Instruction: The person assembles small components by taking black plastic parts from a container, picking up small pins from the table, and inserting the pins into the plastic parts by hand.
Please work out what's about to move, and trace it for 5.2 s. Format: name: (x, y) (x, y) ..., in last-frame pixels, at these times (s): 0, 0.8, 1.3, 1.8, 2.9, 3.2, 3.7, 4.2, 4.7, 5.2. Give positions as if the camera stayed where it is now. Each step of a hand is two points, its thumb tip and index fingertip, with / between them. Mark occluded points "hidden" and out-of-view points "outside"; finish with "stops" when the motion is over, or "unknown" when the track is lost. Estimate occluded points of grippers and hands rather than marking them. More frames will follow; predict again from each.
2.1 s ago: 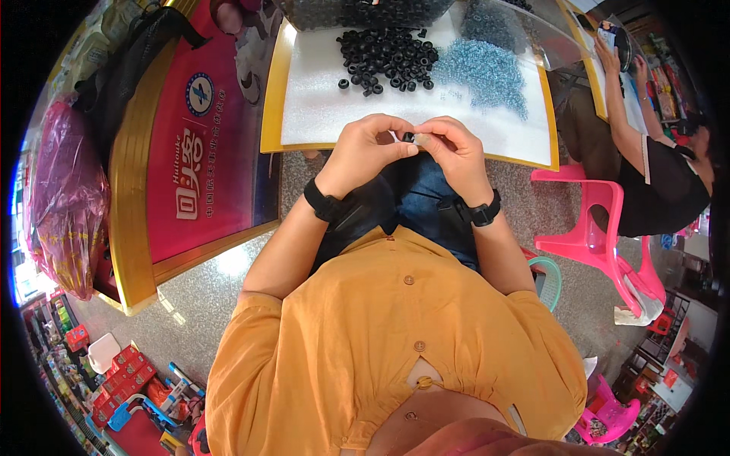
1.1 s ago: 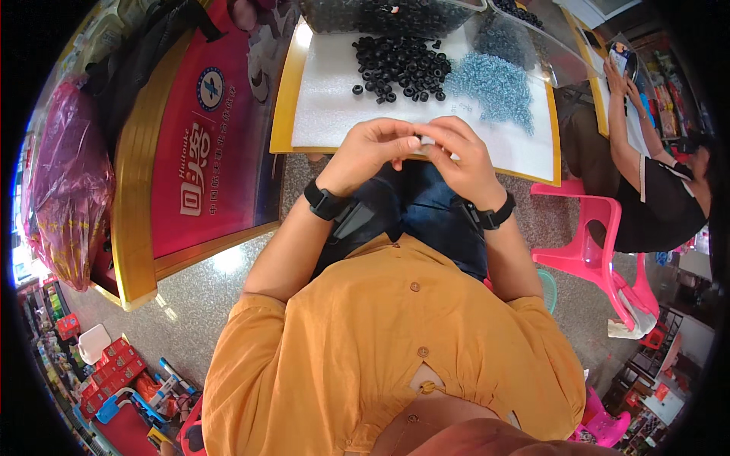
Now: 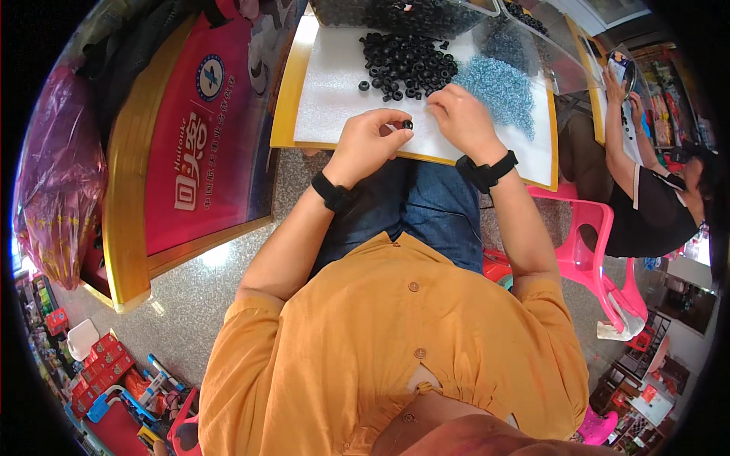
black plastic ring: (407, 124) (410, 130) (414, 135) (423, 132) (376, 91) (384, 97) (424, 135) (426, 139) (429, 143) (435, 151)
black plastic cap: hidden hidden hidden hidden hidden (397, 96) (456, 137) (448, 143) (448, 147) (444, 152)
left hand: (409, 134)/(407, 121) (414, 138)/(414, 122) (422, 142)/(422, 127) (426, 142)/(424, 127) (382, 100)/(377, 84) (390, 107)/(385, 91) (425, 147)/(426, 130) unknown
right hand: (431, 106)/(432, 102) (420, 132)/(420, 126) (427, 134)/(427, 128) (436, 138)/(431, 128) (394, 102)/(389, 98) (416, 107)/(411, 101) (465, 139)/(455, 128) (455, 146)/(447, 135) (453, 153)/(448, 142) (448, 157)/(448, 145)

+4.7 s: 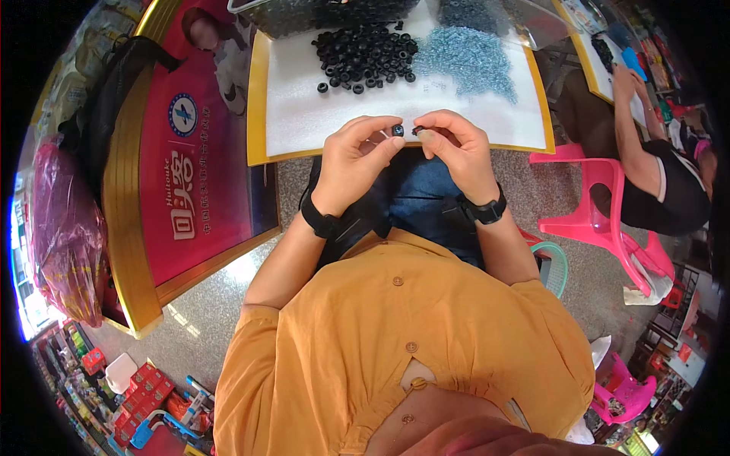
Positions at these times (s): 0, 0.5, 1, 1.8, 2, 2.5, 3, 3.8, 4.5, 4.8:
black plastic ring: (397, 130) (403, 138) (410, 140) (413, 148) (413, 151) (408, 165) (402, 162) (419, 120) hidden hidden
black plastic cap: (417, 130) (413, 136) (421, 139) (420, 147) (419, 150) (415, 166) (405, 163) (421, 121) hidden hidden
left hand: (398, 141)/(397, 121) (405, 149)/(405, 129) (412, 152)/(413, 130) (411, 156)/(416, 133) (410, 161)/(418, 135) (408, 180)/(419, 151) (404, 178)/(413, 151) (406, 157)/(409, 132) (387, 130)/(386, 124) (381, 124)/(381, 118)
right hand: (423, 135)/(416, 124) (419, 140)/(416, 128) (422, 146)/(421, 130) (430, 140)/(407, 136) (432, 144)/(409, 140) (428, 158)/(399, 161) (419, 157)/(393, 161) (431, 115)/(415, 115) (353, 75)/(341, 61) (343, 82)/(333, 72)

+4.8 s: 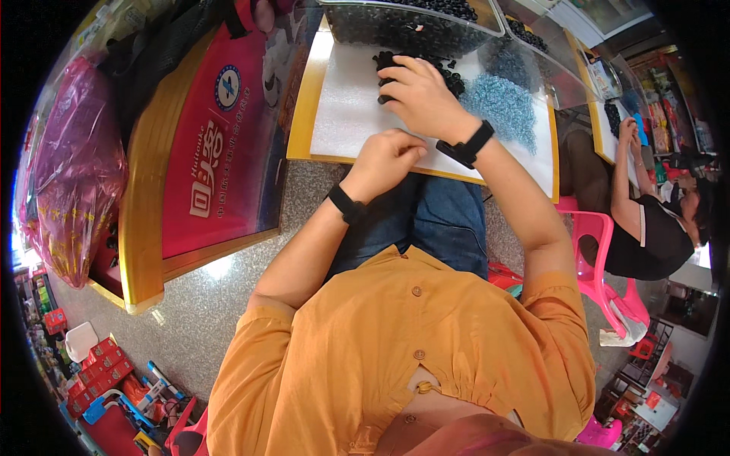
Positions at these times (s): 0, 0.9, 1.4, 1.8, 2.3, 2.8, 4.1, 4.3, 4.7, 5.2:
black plastic ring: (382, 99) (434, 156) (431, 148) (442, 160) (446, 165) (427, 147) (439, 160) (439, 162) (441, 168) (449, 169)
left hand: (420, 149)/(420, 143) (428, 159)/(432, 150) (429, 156)/(430, 143) (436, 167)/(439, 158) (438, 168)/(441, 160) (426, 157)/(426, 142) (431, 168)/(436, 152) (432, 170)/(436, 153) (435, 175)/(441, 159) (444, 180)/(454, 159)
right hand: (393, 102)/(387, 90) (450, 161)/(445, 144) (458, 135)/(457, 129) (451, 163)/(443, 153) (451, 172)/(443, 155) (436, 118)/(433, 113) (454, 164)/(448, 151) (452, 166)/(446, 154) (448, 162)/(442, 159) (463, 162)/(436, 167)

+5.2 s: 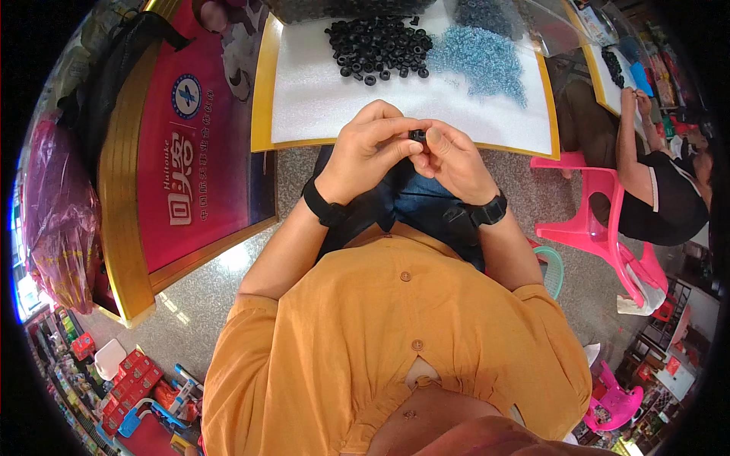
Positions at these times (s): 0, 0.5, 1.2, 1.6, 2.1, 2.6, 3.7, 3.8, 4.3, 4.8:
black plastic ring: (415, 136) (419, 143) (429, 150) (420, 140) (423, 144) (421, 143) hidden hidden hidden hidden
black plastic cap: (422, 137) (426, 144) (434, 151) (427, 140) (429, 143) (427, 144) hidden hidden hidden hidden
black plastic ring: (370, 80) (370, 80) (370, 80) (370, 80) (370, 80) (370, 80) (370, 80) (370, 79) (385, 107) (385, 108)
left hand: (417, 148)/(425, 123) (422, 157)/(431, 133) (427, 165)/(439, 138) (422, 155)/(425, 127) (426, 159)/(429, 131) (425, 155)/(429, 132) (389, 113)/(388, 106) (387, 111)/(386, 104) (387, 116)/(386, 97) (388, 117)/(389, 100)
right hand: (435, 125)/(407, 135) (442, 136)/(407, 138) (448, 137)/(415, 147) (435, 144)/(430, 132) (439, 143)/(433, 138) (437, 133)/(429, 135) (390, 78)/(389, 69) (381, 84)/(381, 74) (397, 109)/(390, 115) (451, 80)/(452, 77)

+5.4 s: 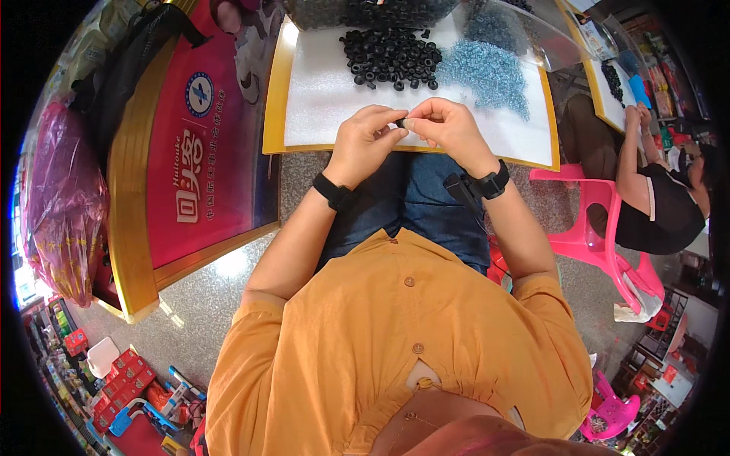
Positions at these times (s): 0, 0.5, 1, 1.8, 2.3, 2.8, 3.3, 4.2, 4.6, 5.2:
black plastic ring: (400, 122) (401, 125) (402, 120) (400, 121) (403, 123) (413, 135) (421, 143) (417, 144) (420, 144) (421, 136)
black plastic cap: (372, 85) (372, 85) (372, 85) (396, 106) (412, 121) (420, 134) (428, 143) (426, 145) (425, 146) hidden
left hand: (402, 130)/(403, 112) (407, 133)/(410, 116) (405, 132)/(406, 113) (405, 133)/(405, 115) (406, 134)/(407, 115) (412, 144)/(414, 126) (420, 154)/(428, 132) (416, 154)/(420, 137) (418, 157)/(423, 139) (420, 146)/(427, 125)
right hand: (409, 124)/(408, 121) (413, 121)/(412, 122) (407, 100)/(402, 103) (380, 89)/(377, 82) (416, 126)/(413, 114) (422, 140)/(420, 128) (437, 141)/(426, 133) (432, 141)/(416, 125) (433, 139)/(422, 125) (434, 133)/(436, 126)

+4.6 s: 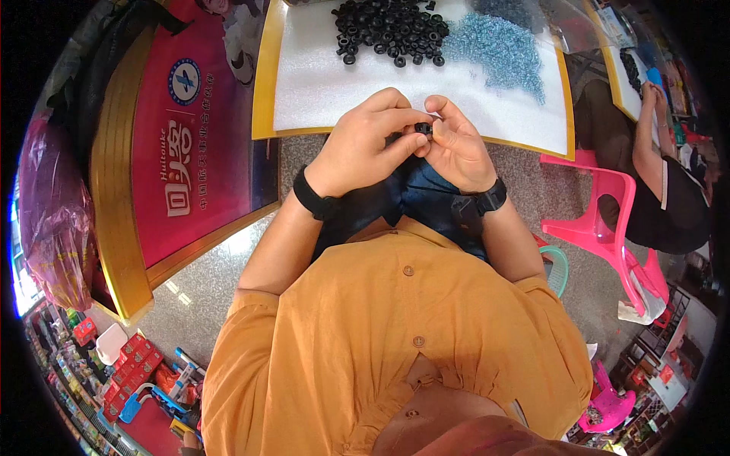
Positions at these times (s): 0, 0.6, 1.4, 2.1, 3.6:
black plastic ring: (399, 60) (399, 60) (399, 60) (417, 80) hidden
left hand: (421, 142)/(427, 121) (423, 128)/(432, 106) (397, 99)/(399, 90) (395, 88)/(411, 96) (402, 94)/(406, 105)
right hand: (438, 121)/(426, 105) (439, 115)/(442, 106) (467, 4)/outside (429, 79)/(422, 67) (419, 101)/(414, 97)

